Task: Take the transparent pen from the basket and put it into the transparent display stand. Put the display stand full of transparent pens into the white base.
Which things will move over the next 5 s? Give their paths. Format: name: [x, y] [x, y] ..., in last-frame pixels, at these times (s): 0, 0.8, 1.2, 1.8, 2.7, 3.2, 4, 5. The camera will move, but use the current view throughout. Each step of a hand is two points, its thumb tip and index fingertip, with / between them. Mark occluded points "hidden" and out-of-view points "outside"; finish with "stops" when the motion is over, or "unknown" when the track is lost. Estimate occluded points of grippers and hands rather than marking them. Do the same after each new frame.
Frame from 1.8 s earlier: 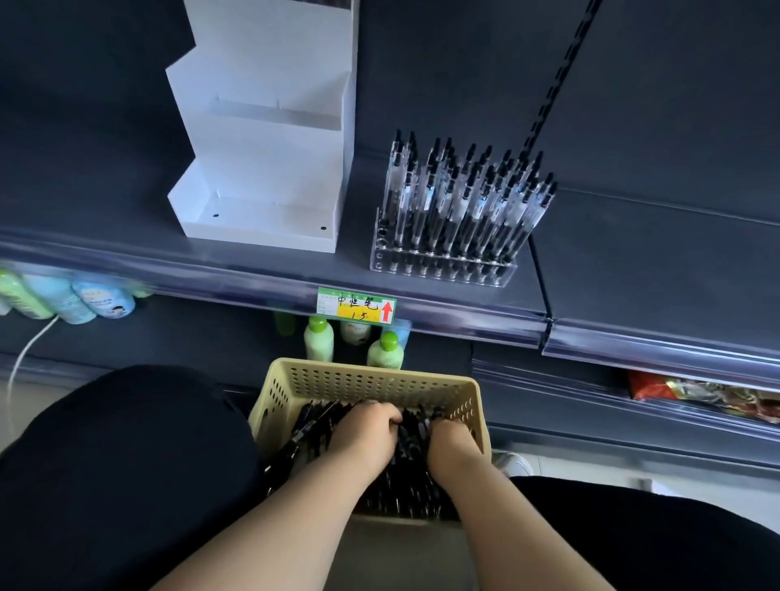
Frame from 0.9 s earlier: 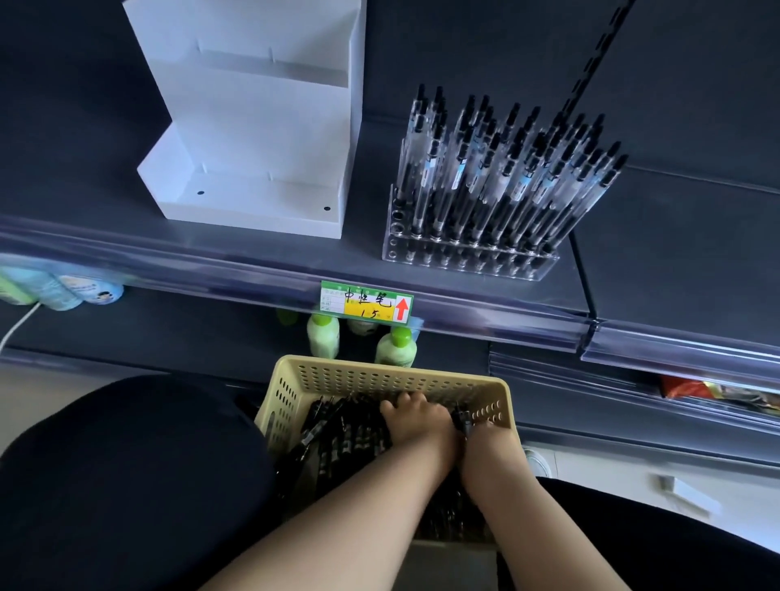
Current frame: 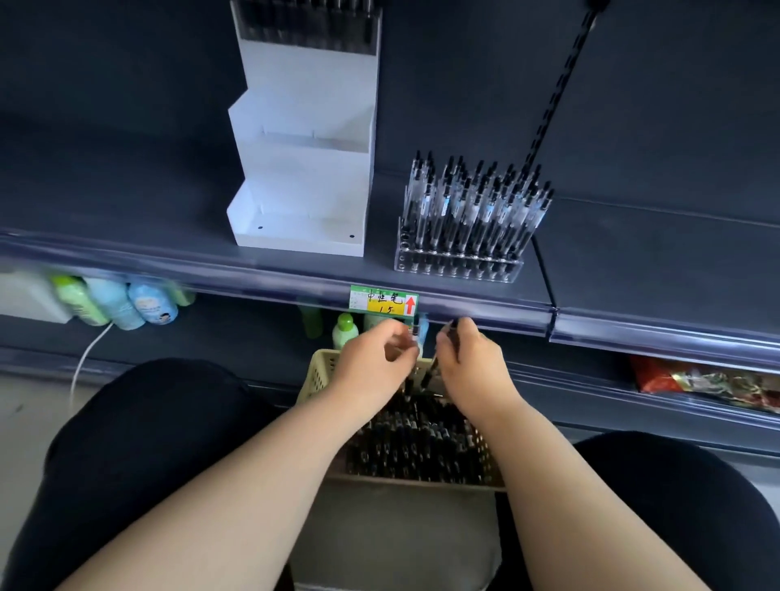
transparent pen: [413, 359] [376, 171] [375, 167] [387, 169] [409, 217] [409, 217] hidden hidden
transparent pen: [439, 357] [426, 148] [416, 175] [409, 187] hidden hidden hidden hidden
clear display stand of transparent pens: [458, 255] [458, 255] [458, 255] [458, 255] [458, 255] [462, 258] [477, 222] [312, 95]
left hand: [420, 345]/[417, 342] [378, 164]/[377, 155] [378, 164]/[377, 156] [391, 166]/[390, 155] [413, 228]/[397, 221] [426, 259]/[387, 251] [438, 230]/[400, 230] [269, 99]/[222, 94]
right hand: [438, 331]/[446, 343] [438, 121]/[439, 102] [417, 158]/[418, 139] [426, 164]/[417, 160] [458, 191]/[447, 201] [500, 272]/[523, 263] [509, 238]/[533, 231] [345, 105]/[381, 114]

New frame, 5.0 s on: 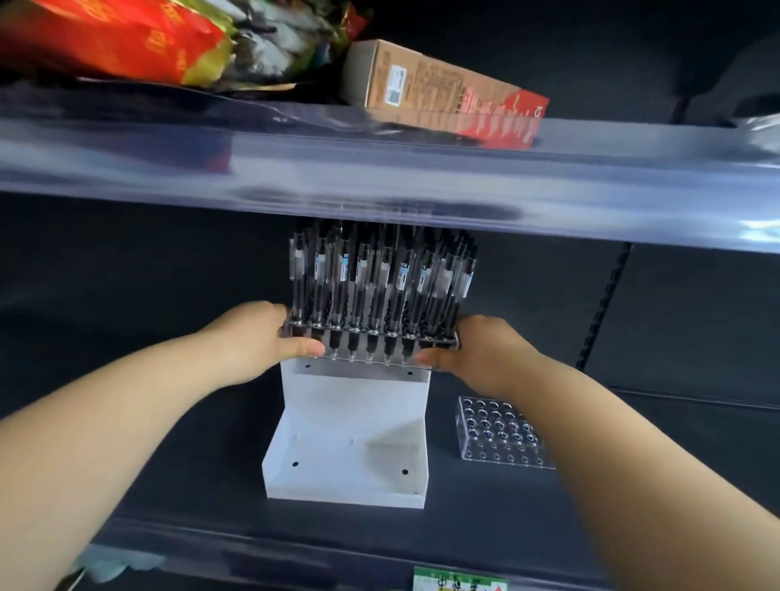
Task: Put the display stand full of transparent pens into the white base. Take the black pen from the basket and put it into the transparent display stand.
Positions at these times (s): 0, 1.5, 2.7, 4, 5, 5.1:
clear display stand of transparent pens: [372, 338] [358, 358] stops
clear perforated display stand: [506, 433] [506, 433] [517, 498] [519, 523] stops
left hand: [326, 344]/[277, 343] [289, 372]/[265, 387] [469, 507]/[473, 486] outside outside outside
right hand: [409, 351]/[441, 346] [415, 382]/[433, 351] [568, 526]/[548, 479] outside outside outside

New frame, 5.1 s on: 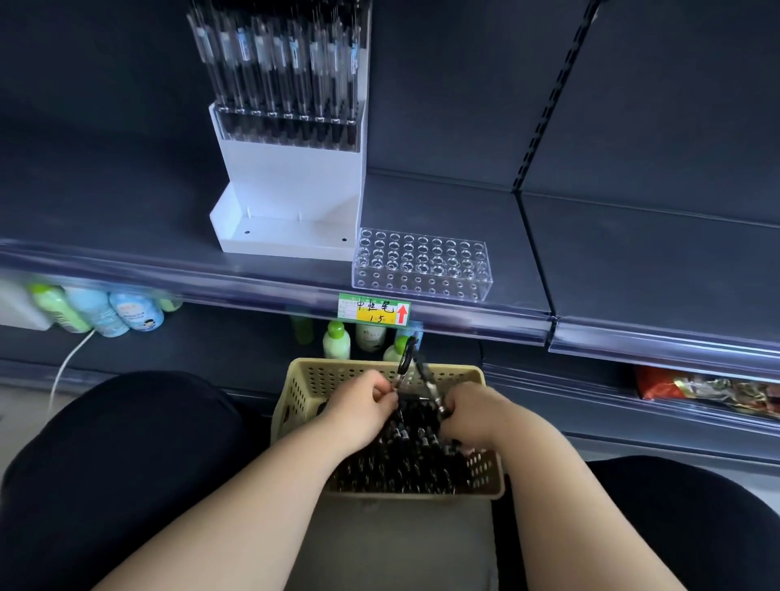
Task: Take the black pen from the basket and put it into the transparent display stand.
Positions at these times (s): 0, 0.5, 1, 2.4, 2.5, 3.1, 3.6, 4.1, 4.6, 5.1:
black pen: [402, 370] [427, 176] [404, 169] [495, 191] [498, 202] [492, 218] stops
black pen: [430, 390] [546, 147] [518, 198] [501, 203] [500, 204] [496, 209] stops
left hand: [397, 391]/[392, 388] [441, 197]/[441, 187] [426, 195]/[427, 181] [495, 216]/[500, 193] [496, 227]/[498, 213] [487, 247]/[484, 241] [423, 318]/[420, 305] [352, 426]/[362, 420] [355, 425]/[353, 417] [374, 433]/[366, 416]
right hand: [447, 425]/[447, 427] [516, 165]/[522, 176] [491, 216]/[502, 206] [496, 219]/[501, 205] [503, 220]/[502, 209] [500, 239]/[498, 229] [494, 280]/[493, 273] [435, 422]/[435, 416] [404, 436]/[407, 433] [401, 434]/[413, 431]

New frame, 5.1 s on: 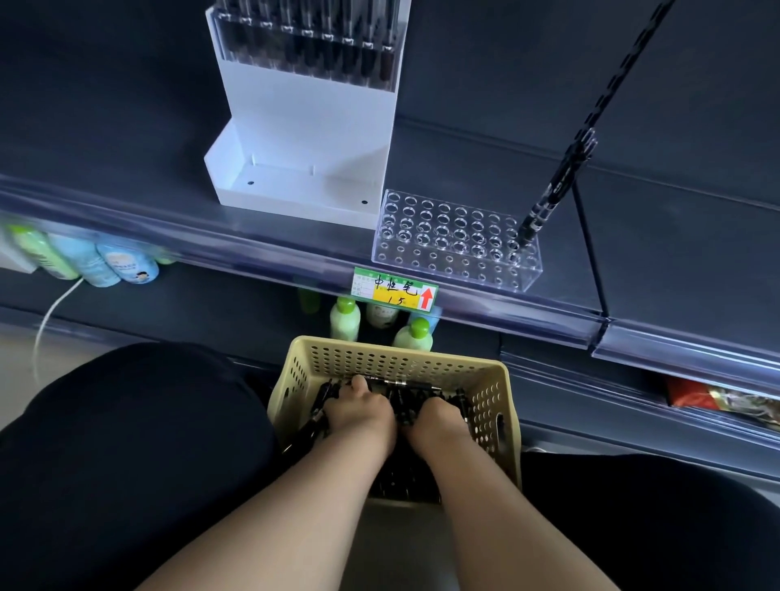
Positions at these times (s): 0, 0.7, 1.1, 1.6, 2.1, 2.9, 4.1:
black pen: hidden [413, 364] [459, 234] [532, 147] [539, 161] [578, 174] [558, 221]
black pen: hidden [431, 365] [602, 215] [623, 156] [599, 170] [579, 188] [561, 208]
left hand: [379, 421]/[371, 400] [421, 383]/[407, 371] [470, 247]/[465, 232] [543, 168]/[533, 148] [552, 184]/[540, 164] [580, 206]/[585, 182] [520, 258]/[511, 238]
right hand: [409, 425]/[421, 421] [429, 379]/[435, 380] [587, 207]/[596, 200] [626, 134]/[638, 141] [594, 153]/[607, 158] [574, 208]/[573, 190] [575, 260]/[579, 256]

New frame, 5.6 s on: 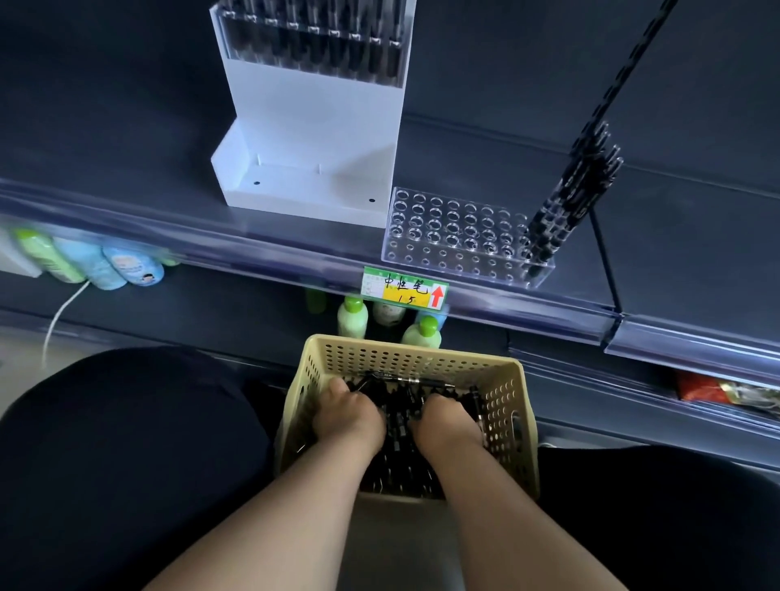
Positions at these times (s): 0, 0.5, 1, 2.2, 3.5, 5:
black pen: hidden [385, 381] [393, 336] [477, 145] [548, 176] [543, 178]
black pen: hidden [422, 379] [446, 359] [586, 107] [579, 144] hidden
left hand: [372, 402]/[352, 397] [382, 396]/[372, 407] [397, 369]/[384, 346] [513, 133]/[518, 84] [558, 177]/[580, 142] [493, 231]/[487, 226]
right hand: [422, 420]/[426, 415] [410, 418]/[418, 422] [433, 386]/[444, 360] [600, 70]/[612, 43] [585, 107]/[569, 100] [543, 203]/[535, 195]

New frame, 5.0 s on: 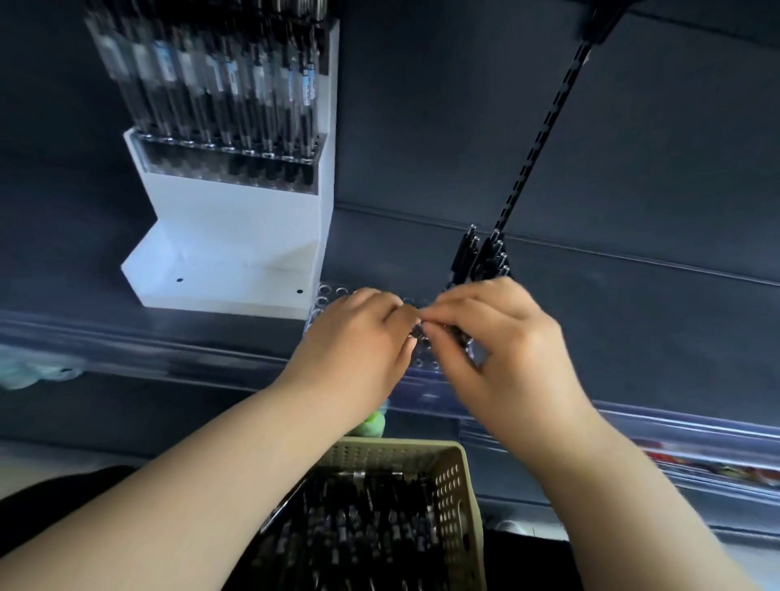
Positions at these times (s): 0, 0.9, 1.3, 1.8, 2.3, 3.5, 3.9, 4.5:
black pen: hidden hidden hidden hidden [303, 472] [417, 259] [415, 262] [418, 270]
black pen: hidden hidden hidden hidden [341, 480] [474, 234] [477, 257] [474, 263]
left hand: [399, 337]/[396, 330] [280, 553]/[300, 528] [323, 515]/[310, 506] [311, 519]/[309, 528] [315, 505]/[309, 489] [425, 283]/[421, 257] [427, 285]/[420, 261] [427, 294]/[423, 268]
right hand: [433, 319]/[426, 311] [368, 560]/[364, 554] [351, 526]/[357, 506] [338, 530]/[358, 525] [339, 505]/[349, 472] [469, 206]/[483, 192] [478, 221]/[480, 217] [474, 228]/[479, 217]

